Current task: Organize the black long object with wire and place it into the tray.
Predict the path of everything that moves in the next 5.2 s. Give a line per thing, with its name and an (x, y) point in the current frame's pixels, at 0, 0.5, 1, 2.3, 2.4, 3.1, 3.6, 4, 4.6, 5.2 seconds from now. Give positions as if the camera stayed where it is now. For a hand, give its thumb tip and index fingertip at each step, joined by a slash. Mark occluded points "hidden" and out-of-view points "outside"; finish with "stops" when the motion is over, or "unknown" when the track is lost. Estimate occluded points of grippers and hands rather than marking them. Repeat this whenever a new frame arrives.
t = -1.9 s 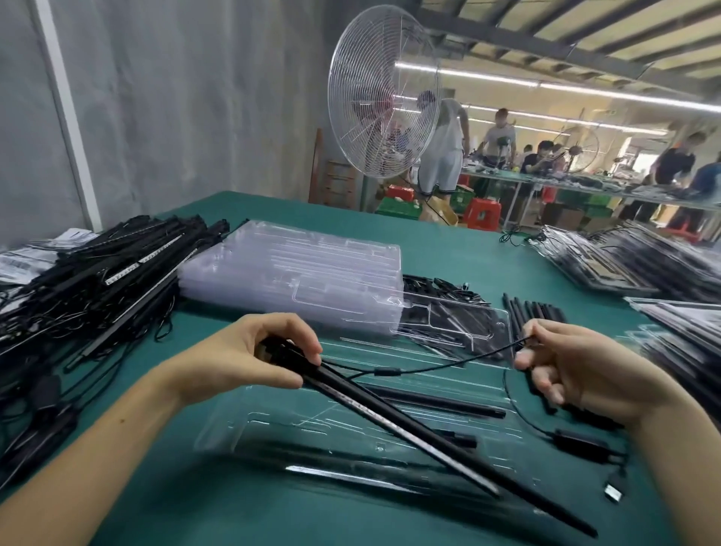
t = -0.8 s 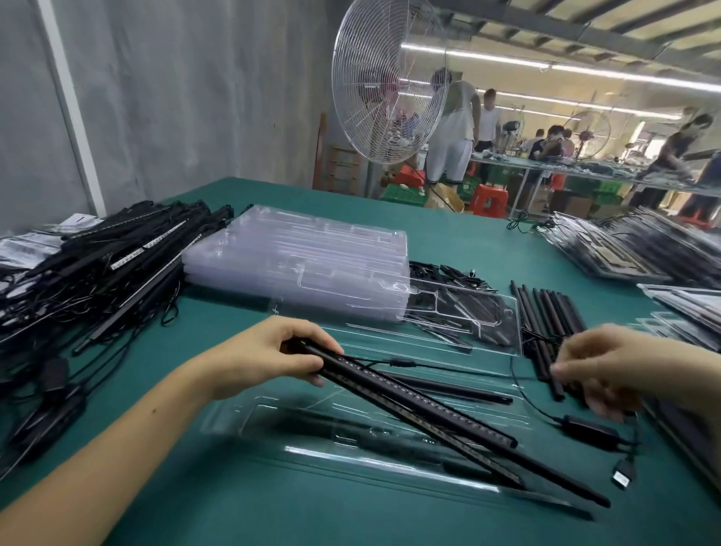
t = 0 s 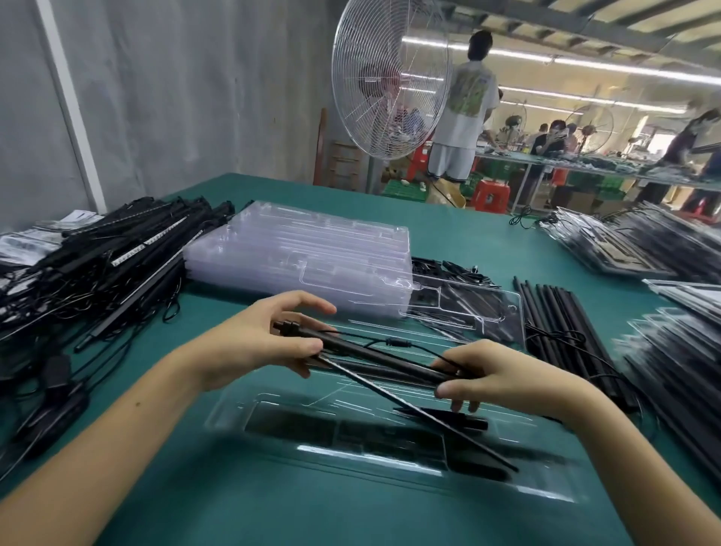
black folding LED lamp with USB cable: (394, 364) (378, 375) (385, 369) (376, 332) (374, 329) (374, 313) (370, 309) (372, 320) (383, 331) (380, 342)
left hand: (325, 348)/(337, 314) (294, 381)/(307, 367) (287, 331)/(304, 336) (295, 331)/(304, 301) (301, 329)/(305, 301) (311, 284)/(311, 276) (307, 278)/(302, 273) (302, 278)/(316, 276) (304, 292)/(326, 296) (286, 302)/(292, 314)
right hand: (432, 389)/(439, 391) (403, 384)/(397, 369) (410, 370)/(420, 365) (421, 360)/(442, 353) (420, 361)/(440, 352) (414, 358)/(424, 342) (411, 362)/(429, 343) (414, 366)/(431, 346) (421, 363)/(435, 340) (444, 378)/(428, 339)

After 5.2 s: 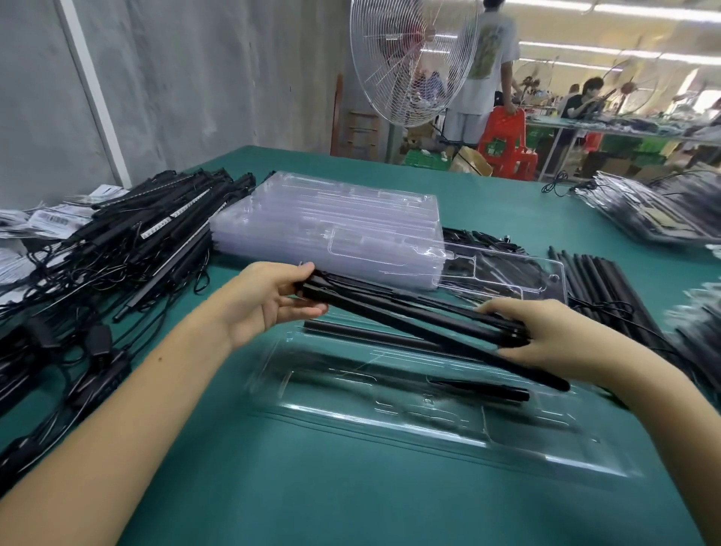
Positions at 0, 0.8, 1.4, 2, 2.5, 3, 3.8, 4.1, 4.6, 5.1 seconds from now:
black folding LED lamp with USB cable: (417, 312) (414, 351) (409, 348) (417, 357) (425, 361) (429, 362) (428, 362) (434, 365) (432, 365) (429, 368)
left hand: (319, 271)/(326, 283) (310, 303)/(312, 304) (305, 317)/(306, 322) (318, 333)/(321, 332) (341, 353)/(355, 332) (346, 345)/(355, 336) (351, 344)/(368, 331) (341, 352)/(356, 324) (335, 358)/(348, 325) (334, 330)/(346, 326)
right hand: (485, 349)/(466, 310) (500, 397)/(511, 393) (495, 374)/(503, 365) (508, 381)/(511, 373) (559, 388)/(560, 383) (538, 354)/(535, 351) (542, 355)/(549, 361) (554, 318)/(552, 329) (561, 305)/(560, 315) (569, 329)/(576, 343)

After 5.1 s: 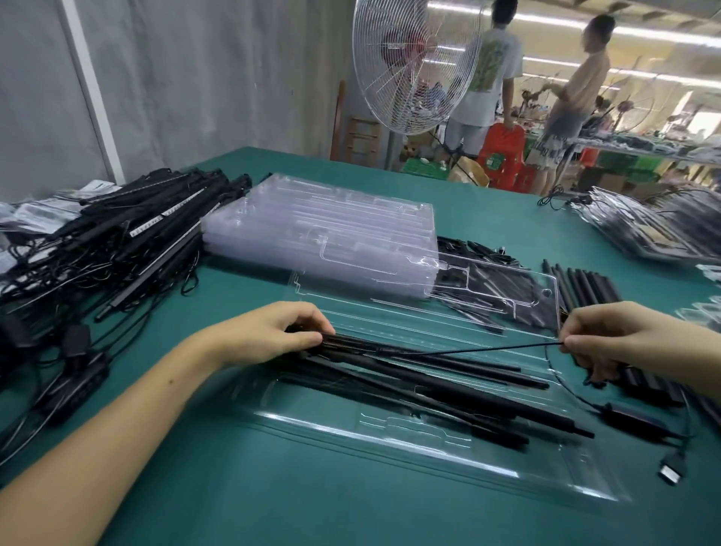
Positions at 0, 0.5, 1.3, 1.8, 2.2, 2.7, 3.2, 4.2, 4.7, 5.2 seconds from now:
black folding LED lamp with USB cable: (417, 381) (439, 353) (432, 337) (415, 382) (414, 378) stops
left hand: (322, 338)/(335, 334) (338, 320)/(353, 309) (329, 326)/(335, 311) (307, 369)/(318, 360) (328, 350)/(326, 353) (324, 356)/(333, 350) (329, 362)/(332, 353) (344, 365)/(341, 340) (345, 367)/(340, 343) (357, 361)/(340, 339)
right hand: (560, 345)/(567, 360) (574, 328)/(578, 337) (552, 310)/(561, 323) (519, 376)/(534, 383) (522, 368)/(539, 374) (533, 402)/(534, 383) (517, 391)/(525, 384) (482, 430)/(483, 373) (475, 427)/(481, 370) (453, 412)/(485, 375)

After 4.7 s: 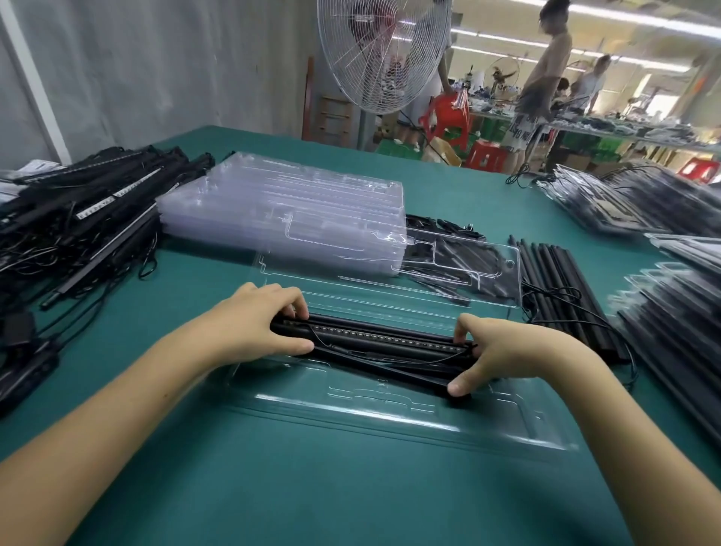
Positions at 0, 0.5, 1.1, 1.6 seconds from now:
left hand: (314, 343)/(307, 320) (326, 337)/(308, 317) (330, 331)/(307, 320) (326, 345)/(320, 325)
right hand: (441, 393)/(448, 340) (419, 379)/(451, 345) (433, 356)/(464, 332) (483, 370)/(510, 374)

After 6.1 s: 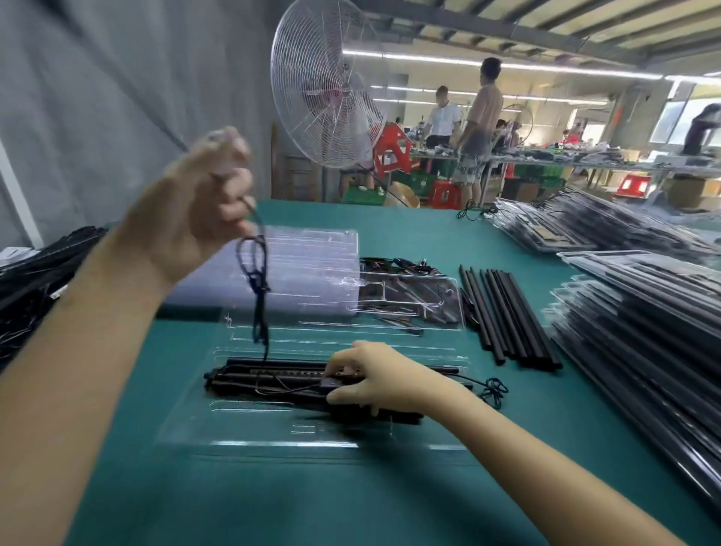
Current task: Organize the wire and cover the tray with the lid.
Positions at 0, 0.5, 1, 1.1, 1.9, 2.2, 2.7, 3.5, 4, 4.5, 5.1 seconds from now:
black folding LED lamp with USB cable: (319, 383) (327, 383) (332, 385) (333, 386) (331, 382) (337, 383) (347, 386) (337, 386) stops
right hand: (324, 393)/(322, 378) (340, 429)/(333, 409) (340, 432)/(339, 423) (340, 431)/(341, 423) (362, 430)/(337, 432) (524, 375)/(441, 356) (515, 413)/(501, 399) (527, 421)/(512, 399) (445, 435)/(449, 427) (425, 437)/(438, 430) (438, 432)/(463, 440)

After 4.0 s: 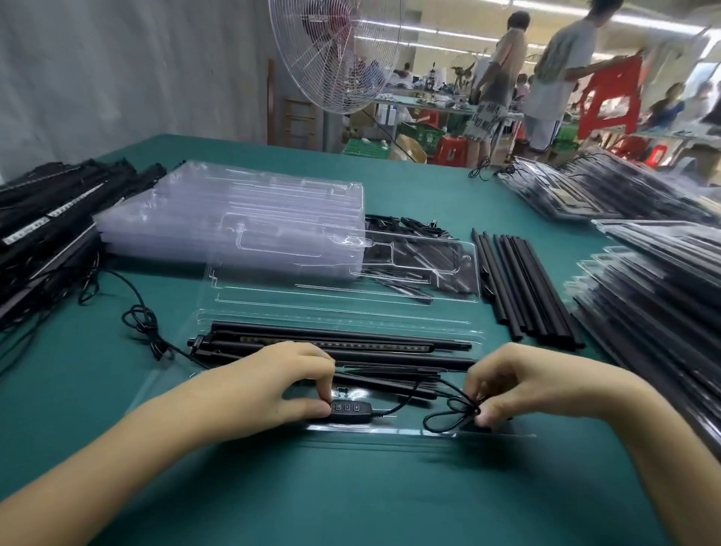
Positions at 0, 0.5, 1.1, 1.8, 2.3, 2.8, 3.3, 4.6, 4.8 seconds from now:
black folding LED lamp with USB cable: (338, 359) (338, 359) (334, 359) (326, 355) (322, 354) stops
left hand: (341, 413)/(333, 408) (329, 352)/(345, 324) (314, 351)/(337, 318) (436, 388)/(442, 393) (442, 393)/(441, 365) (445, 400)/(446, 380) (443, 409)/(451, 388) (415, 422)/(445, 407) (410, 421)/(438, 424)
right hand: (463, 423)/(469, 416) (437, 422)/(452, 415) (454, 418)/(485, 432) (441, 414)/(450, 414) (436, 420)/(437, 370) (450, 419)/(451, 404) (471, 436)/(460, 411) (455, 423)/(452, 397) (455, 426)/(459, 403)

